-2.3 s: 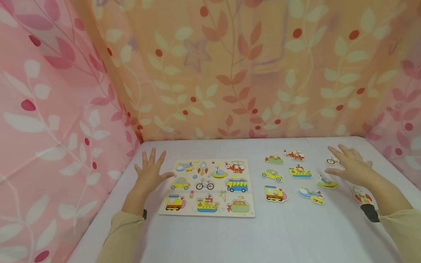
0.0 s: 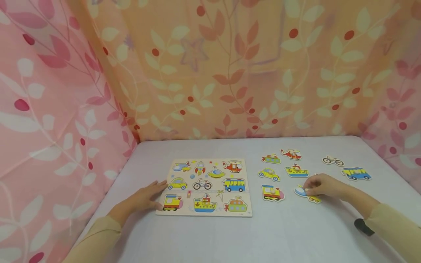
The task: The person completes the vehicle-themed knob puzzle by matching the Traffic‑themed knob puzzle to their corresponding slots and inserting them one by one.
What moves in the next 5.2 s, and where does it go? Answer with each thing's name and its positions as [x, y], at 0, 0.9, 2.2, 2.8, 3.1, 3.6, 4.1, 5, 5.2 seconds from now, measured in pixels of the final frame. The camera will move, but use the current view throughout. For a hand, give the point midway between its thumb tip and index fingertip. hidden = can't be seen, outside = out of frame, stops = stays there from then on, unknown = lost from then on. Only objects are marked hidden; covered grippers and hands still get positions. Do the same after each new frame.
airplane puzzle piece: [307, 194] [307, 192] [285, 173] [268, 172] [261, 170] [250, 167] [238, 166] [218, 165] [214, 165]
right hand: [304, 194] [304, 190] [281, 173] [265, 170] [257, 168] [247, 164] [235, 162] [215, 163] [211, 163]

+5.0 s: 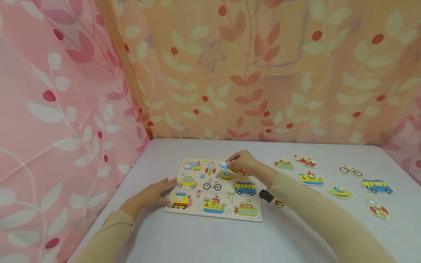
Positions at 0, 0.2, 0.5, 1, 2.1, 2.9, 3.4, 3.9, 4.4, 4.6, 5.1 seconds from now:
airplane puzzle piece: [229, 167] [225, 166] [220, 165] [212, 164] [194, 167] stops
right hand: [226, 164] [222, 164] [217, 163] [209, 162] [192, 165] [189, 166] [198, 158] [208, 157] [220, 155] [225, 156] [239, 156]

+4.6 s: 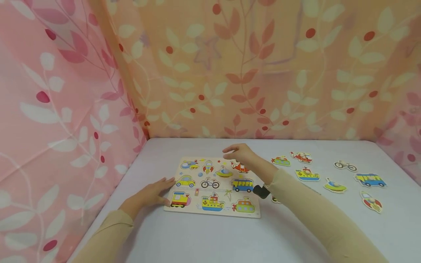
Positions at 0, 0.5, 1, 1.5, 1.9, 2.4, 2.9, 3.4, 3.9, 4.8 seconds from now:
right hand: [222, 154] [237, 154] [247, 156] [257, 157] [268, 159] [278, 161] [285, 163] [293, 166] [303, 168] [324, 174]

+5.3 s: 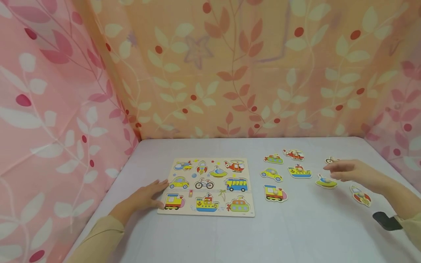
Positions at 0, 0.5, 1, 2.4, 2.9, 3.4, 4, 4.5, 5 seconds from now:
rocket puzzle piece: [360, 196] [360, 196] [360, 196] [363, 197] [359, 193] [355, 190] [331, 183] [316, 179] [302, 175]
right hand: [329, 173] [342, 180] unknown

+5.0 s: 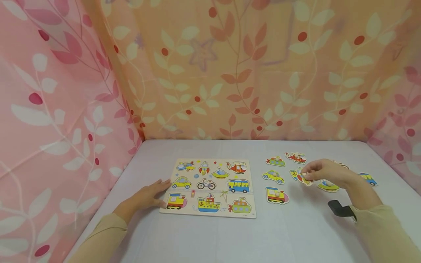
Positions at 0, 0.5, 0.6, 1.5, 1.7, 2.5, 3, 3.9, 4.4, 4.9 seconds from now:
rocket puzzle piece: [303, 178] [290, 173] [287, 173] [262, 169] [258, 169] [239, 169] [231, 168] [211, 167] [204, 169] [204, 170]
right hand: [302, 178] [288, 174] [285, 172] [260, 169] [256, 168] [237, 168] [229, 167] [209, 166] [203, 168] [202, 170]

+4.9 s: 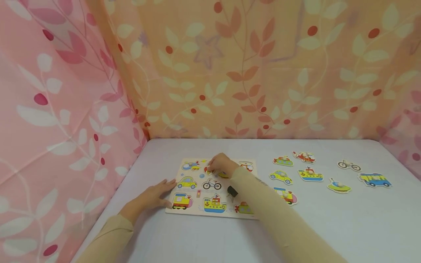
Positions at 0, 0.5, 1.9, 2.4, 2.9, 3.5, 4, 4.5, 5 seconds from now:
right hand: [207, 169] [210, 163] [263, 159] [278, 161] [291, 163] [305, 165] [318, 169] [327, 178] [338, 183]

